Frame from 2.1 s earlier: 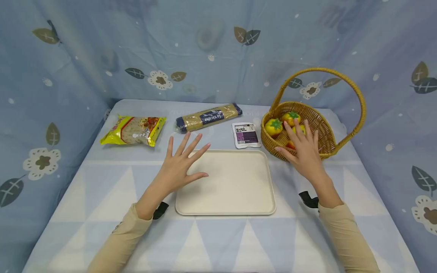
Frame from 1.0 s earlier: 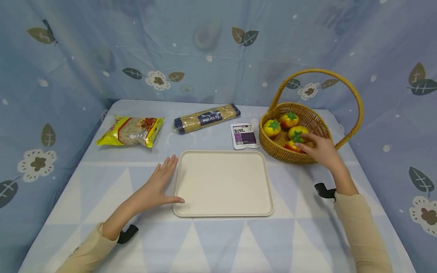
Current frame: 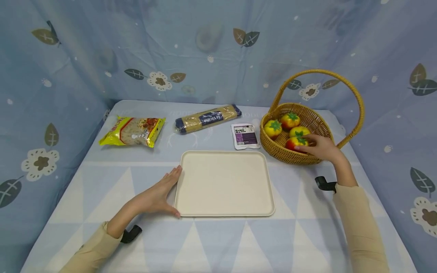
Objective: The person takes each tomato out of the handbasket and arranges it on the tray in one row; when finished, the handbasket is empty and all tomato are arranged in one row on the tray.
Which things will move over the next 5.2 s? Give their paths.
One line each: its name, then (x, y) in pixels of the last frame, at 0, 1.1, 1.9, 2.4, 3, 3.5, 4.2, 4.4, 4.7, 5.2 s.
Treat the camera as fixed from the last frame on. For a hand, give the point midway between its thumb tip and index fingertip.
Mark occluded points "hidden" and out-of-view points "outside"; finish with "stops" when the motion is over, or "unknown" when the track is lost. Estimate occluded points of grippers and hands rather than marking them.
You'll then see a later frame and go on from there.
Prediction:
yellow-red tomato: (297, 143) (271, 143) (224, 162) (206, 171) (192, 174) stops
right hand: (298, 142) (271, 143) (222, 161) (204, 170) (190, 174) (188, 174) (193, 173) (197, 172) (204, 172) (219, 165)

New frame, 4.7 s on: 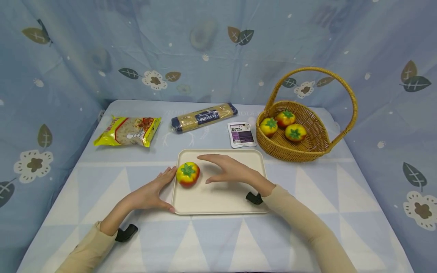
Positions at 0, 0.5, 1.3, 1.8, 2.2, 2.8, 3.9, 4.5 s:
yellow-red tomato: (268, 127) (268, 127) (268, 127) (268, 127) (268, 126) (268, 126) (275, 125) (278, 121)
right hand: (200, 170) (216, 164) (252, 132) (263, 124) (267, 123) (268, 125) (274, 124) (278, 120)

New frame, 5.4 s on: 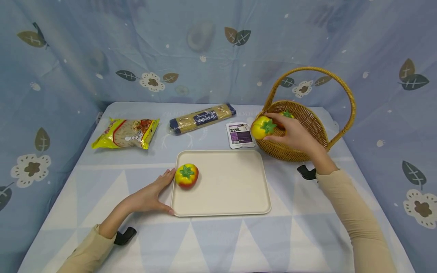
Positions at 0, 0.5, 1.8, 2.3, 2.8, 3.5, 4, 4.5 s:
yellow-red tomato: (263, 127) (254, 136) (232, 161) (220, 172) (213, 175) stops
right hand: (263, 128) (255, 136) (232, 160) (219, 170) (211, 173) (207, 173) stops

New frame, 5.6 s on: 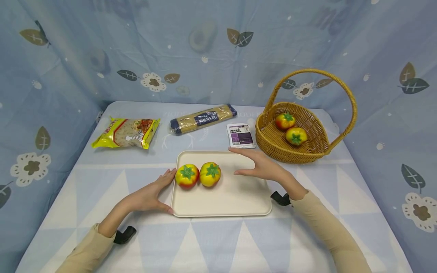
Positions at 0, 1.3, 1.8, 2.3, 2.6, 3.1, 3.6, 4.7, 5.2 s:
right hand: (230, 162) (281, 141) (297, 131) (296, 132) (295, 133) (294, 133) (294, 135) (295, 134) (291, 132)

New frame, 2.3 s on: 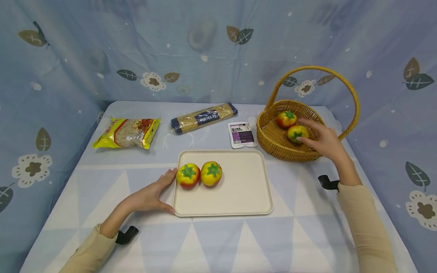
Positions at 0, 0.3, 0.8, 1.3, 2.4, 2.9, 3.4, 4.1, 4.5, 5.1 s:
yellow-red tomato: (298, 134) (298, 134) (297, 134) (297, 133) (297, 132) (295, 129) (289, 131) (273, 142) (260, 152) (246, 164)
right hand: (298, 131) (296, 131) (295, 132) (296, 134) (296, 132) (293, 130) (286, 132) (271, 144) (260, 154) (245, 165)

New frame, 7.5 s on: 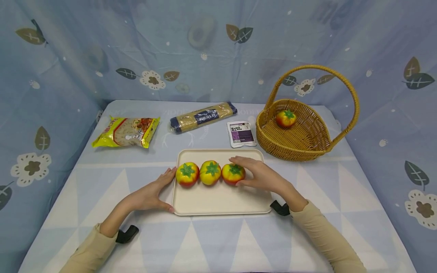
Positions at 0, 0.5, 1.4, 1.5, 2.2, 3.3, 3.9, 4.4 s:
right hand: (232, 173) (241, 162) (260, 145) (262, 143) (280, 127) (289, 109) (289, 115) (285, 116)

